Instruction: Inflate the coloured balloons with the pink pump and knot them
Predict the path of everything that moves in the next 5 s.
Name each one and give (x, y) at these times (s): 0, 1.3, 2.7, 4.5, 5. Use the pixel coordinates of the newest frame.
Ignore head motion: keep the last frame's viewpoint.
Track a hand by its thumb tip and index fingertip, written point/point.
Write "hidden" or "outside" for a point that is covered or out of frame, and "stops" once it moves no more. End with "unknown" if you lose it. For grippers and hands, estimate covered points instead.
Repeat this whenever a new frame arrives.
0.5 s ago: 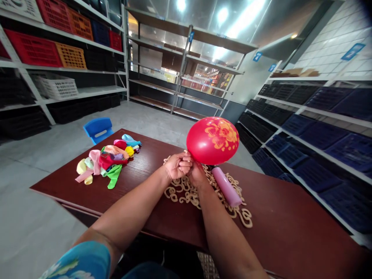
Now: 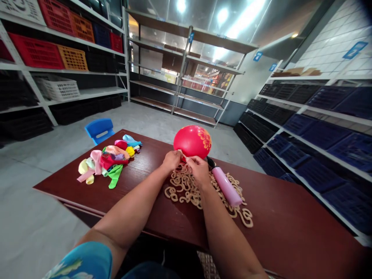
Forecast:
red balloon with gold pattern: (192, 143) (194, 138) (196, 134) (187, 137) (192, 137)
curly tan balloon tie: (182, 154) (193, 157) (188, 159) (196, 164) (193, 148)
left hand: (181, 151)/(181, 160) (193, 156)/(193, 163) (187, 156)/(187, 163) unknown
right hand: (188, 158)/(187, 161) (194, 157)/(195, 159) (189, 159)/(190, 159) (202, 155)/(202, 158) (196, 156)/(198, 155)

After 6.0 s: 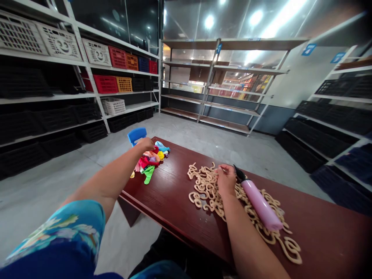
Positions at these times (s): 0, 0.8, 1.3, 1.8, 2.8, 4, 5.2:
plain red balloon: hidden (198, 156) (214, 165) (207, 166) (182, 157) (182, 156) (162, 143)
pink hand pump: (259, 202) (259, 202) (259, 202) (259, 202) (250, 186) (214, 174) (222, 172)
left hand: (157, 148)/(154, 148) (198, 149)/(194, 150) (207, 158)/(207, 165) (202, 156)/(213, 164) (191, 156)/(189, 152) (191, 152)/(190, 151) (173, 140)/(177, 150)
right hand: (219, 167)/(221, 166) (210, 170)/(207, 165) (217, 166)/(216, 164) (210, 170)/(206, 164) (247, 194)/(255, 186) (218, 184)/(218, 168) (231, 182)/(234, 175)

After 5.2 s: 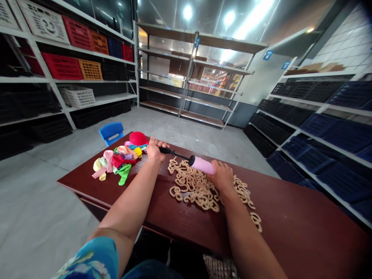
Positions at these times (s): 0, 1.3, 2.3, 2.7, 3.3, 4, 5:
plain red balloon: (138, 139) (143, 137) (144, 140) (141, 136) (147, 137) (134, 136) (136, 137)
left hand: (150, 134)/(156, 145) (162, 139)/(163, 138) (167, 145)/(163, 149) (165, 143)/(161, 145) (171, 147)/(167, 150) (161, 144)/(157, 145) (165, 144)/(161, 147)

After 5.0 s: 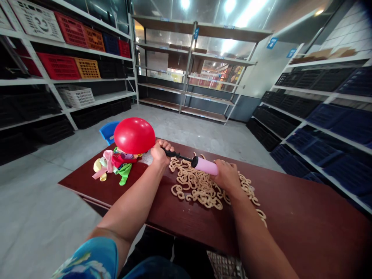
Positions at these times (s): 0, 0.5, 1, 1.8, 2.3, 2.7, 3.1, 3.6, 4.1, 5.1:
plain red balloon: (134, 136) (129, 129) (139, 135) (132, 134) (130, 129) (130, 131) (141, 130) (129, 131) (134, 128) (134, 128)

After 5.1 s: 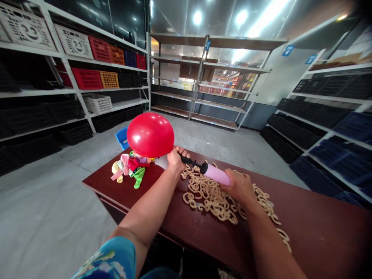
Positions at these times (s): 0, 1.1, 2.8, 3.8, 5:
plain red balloon: (151, 135) (169, 137) (275, 170) (196, 131) (200, 133)
pink hand pump: (215, 174) (237, 192) (254, 201) stops
left hand: (181, 149)/(177, 151) (195, 159)/(190, 160) (225, 190)/(223, 191) (193, 152)/(194, 155) (194, 154)/(195, 157)
right hand: (223, 183)/(224, 175) (206, 183)/(204, 168) (221, 178)/(213, 177) (210, 186)/(208, 184) (213, 182)/(211, 182)

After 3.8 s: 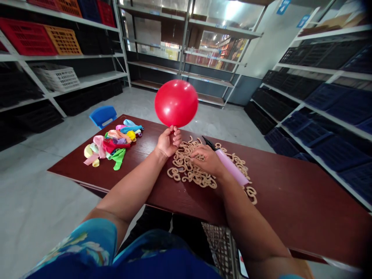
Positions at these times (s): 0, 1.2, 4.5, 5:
plain red balloon: (176, 103) (181, 105) (199, 118) (194, 117)
curly tan balloon tie: hidden (193, 155) (186, 140) (187, 141)
left hand: (175, 127)/(175, 130) (176, 129)/(177, 133) (185, 137)/(185, 144) (187, 139)/(187, 147)
right hand: (192, 159)/(191, 158) (195, 155)/(193, 155) (190, 144)/(190, 146) (191, 146)/(188, 145)

